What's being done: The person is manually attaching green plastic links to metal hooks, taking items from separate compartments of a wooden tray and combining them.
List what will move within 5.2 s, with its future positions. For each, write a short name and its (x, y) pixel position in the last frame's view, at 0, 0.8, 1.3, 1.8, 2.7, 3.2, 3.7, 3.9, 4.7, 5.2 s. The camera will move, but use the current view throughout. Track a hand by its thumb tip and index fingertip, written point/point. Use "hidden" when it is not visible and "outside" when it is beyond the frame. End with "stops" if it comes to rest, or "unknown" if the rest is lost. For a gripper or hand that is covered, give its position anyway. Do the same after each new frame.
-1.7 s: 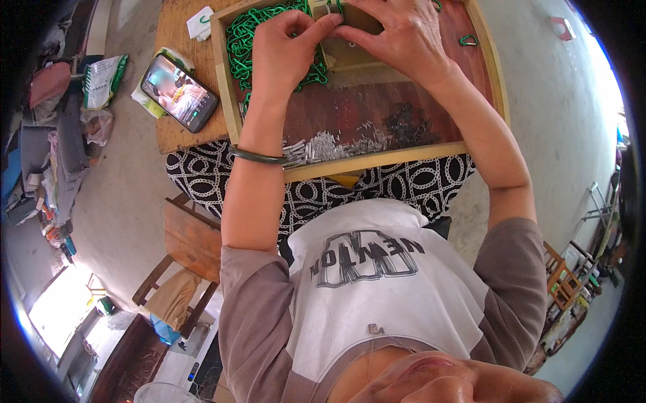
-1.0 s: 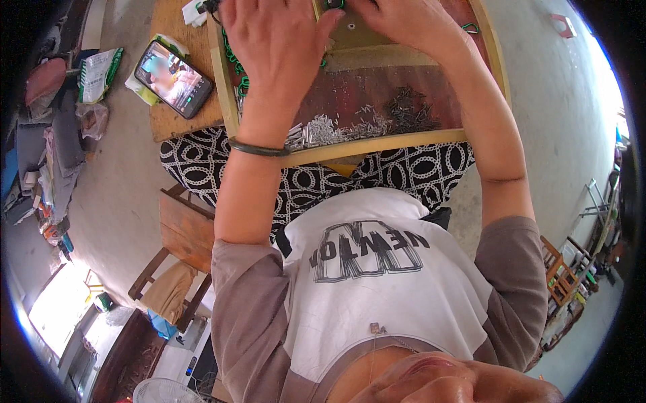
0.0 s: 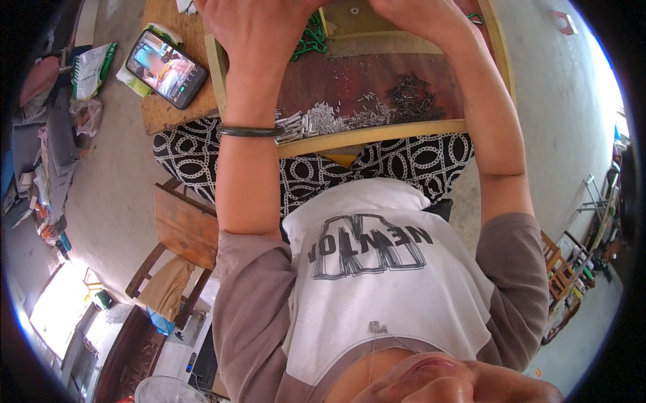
right hand: outside outside outside (348, 87)/(344, 77) outside outside outside outside outside outside

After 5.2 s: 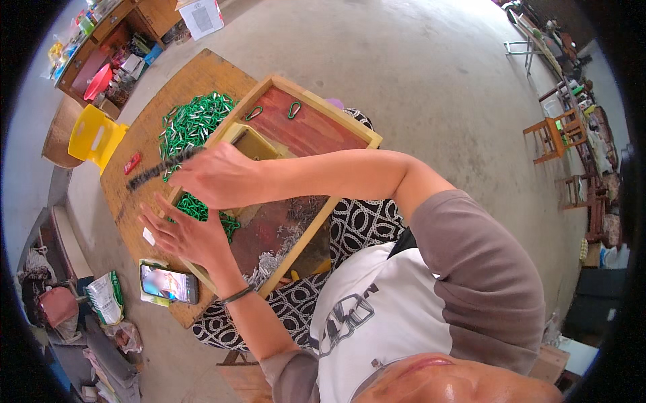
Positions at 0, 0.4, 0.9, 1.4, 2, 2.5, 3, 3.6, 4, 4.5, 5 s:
green carabiner: hidden (227, 172) (281, 114) stops
silver carabiner gate: hidden hidden hidden hidden (240, 230) (244, 234) (243, 240) (255, 239) (251, 242) (247, 247) (253, 247)
left hand: (210, 192)/(155, 188) (214, 193)/(166, 192) (175, 295)/(177, 294) (196, 305)/(198, 303) (230, 264)/(226, 264) (247, 239)/(238, 237) (245, 246)/(237, 241) (258, 243)/(250, 239) (254, 245)/(250, 243) (247, 250)/(243, 248) (255, 250)/(248, 249)
right hand: (192, 190)/(182, 178) (233, 157)/(229, 158) (242, 230)/(237, 227) (244, 259)/(238, 260) (241, 229)/(231, 227) (255, 220)/(245, 216) (297, 210)/(292, 204) (250, 235)/(249, 231) (255, 240)/(247, 237) (296, 226)/(286, 223) (286, 227)/(280, 222)

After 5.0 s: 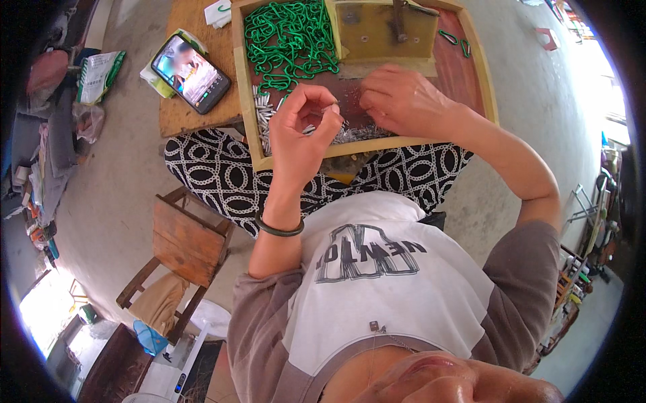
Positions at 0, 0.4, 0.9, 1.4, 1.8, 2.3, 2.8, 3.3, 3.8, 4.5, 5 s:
silver carabiner gate: (336, 105) (333, 103) (347, 111) (353, 113) (334, 110) (331, 108) (330, 103) (341, 53) (352, 8) hidden hidden
left hand: (335, 108)/(329, 101) (329, 106)/(327, 99) (345, 115)/(342, 106) (346, 119)/(346, 108) (331, 117)/(333, 112) (325, 114)/(325, 108) (321, 109)/(317, 103) (332, 102)/(325, 86) (294, 83)/(293, 75) (263, 90)/(266, 87) (267, 88)/(272, 84)
right hand: (374, 117)/(373, 108) (387, 126)/(376, 116) (362, 111)/(362, 113) (362, 111)/(361, 114) (348, 111)/(343, 111) (341, 112)/(340, 112) (348, 108)/(348, 97) (354, 103)/(351, 93) outside (333, 31)/(332, 23) (332, 60)/(337, 51)

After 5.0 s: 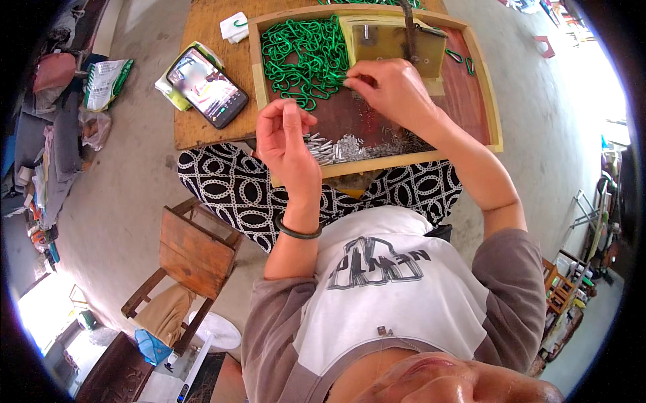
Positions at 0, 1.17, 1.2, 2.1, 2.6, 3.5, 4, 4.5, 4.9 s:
green carabiner: (338, 78) (367, 29) (366, 29) (365, 28) hidden hidden hidden hidden hidden
left hand: (287, 107)/(292, 102) (364, 37)/(338, 37) (364, 38)/(340, 39) (364, 45)/(335, 70) (357, 47)/(336, 7) (353, 42)/(331, 11) (354, 42)/(331, 10) (354, 42)/(328, 11) (355, 41)/(326, 13)
right hand: (347, 79)/(352, 70) (375, 47)/(373, 18) (374, 46)/(372, 17) (387, 26)/outside (375, 28)/(353, 0) (375, 28)/(353, 0) (376, 29)/(356, 0) (374, 28)/outside (375, 26)/outside

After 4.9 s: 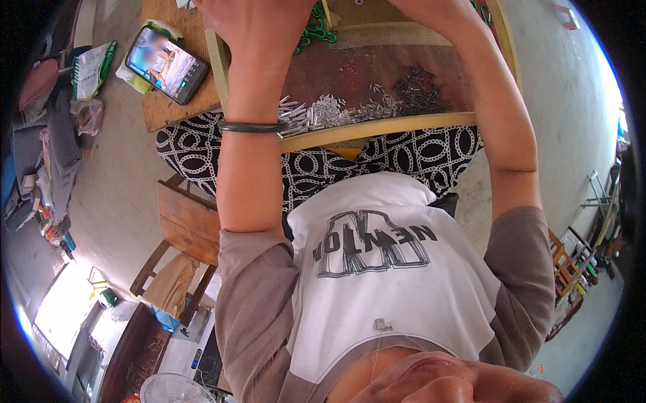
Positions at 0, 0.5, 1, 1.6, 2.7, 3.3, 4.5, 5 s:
right hand: outside (363, 100)/(359, 90) (355, 107)/(355, 99) (356, 103)/(353, 95) outside outside outside outside

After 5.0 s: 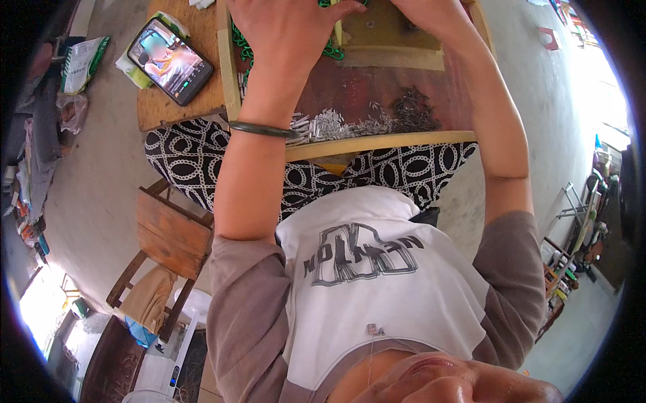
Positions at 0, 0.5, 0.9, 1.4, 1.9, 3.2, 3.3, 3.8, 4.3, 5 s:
green carabiner: hidden hidden hidden (382, 3) (458, 28) stops
silver carabiner gate: hidden hidden hidden hidden hidden (333, 93) (336, 94) (351, 99) (376, 95) (387, 97)
small dark spring pin: hidden hidden hidden hidden hidden hidden hidden hidden (401, 80) (391, 91)
left hand: (349, 4)/outside (345, 4)/outside (351, 7)/outside (335, 7)/outside (225, 47)/(210, 46) (325, 98)/(325, 88) (327, 100)/(327, 90) (346, 104)/(343, 94) (374, 100)/(369, 88) (385, 99)/(384, 91)
right hand: outside outside outside outside (325, 93)/(319, 87) (407, 89)/(406, 82) (408, 89)/(406, 82) (410, 85)/(407, 78) (404, 79)/(399, 74) (396, 88)/(389, 87)

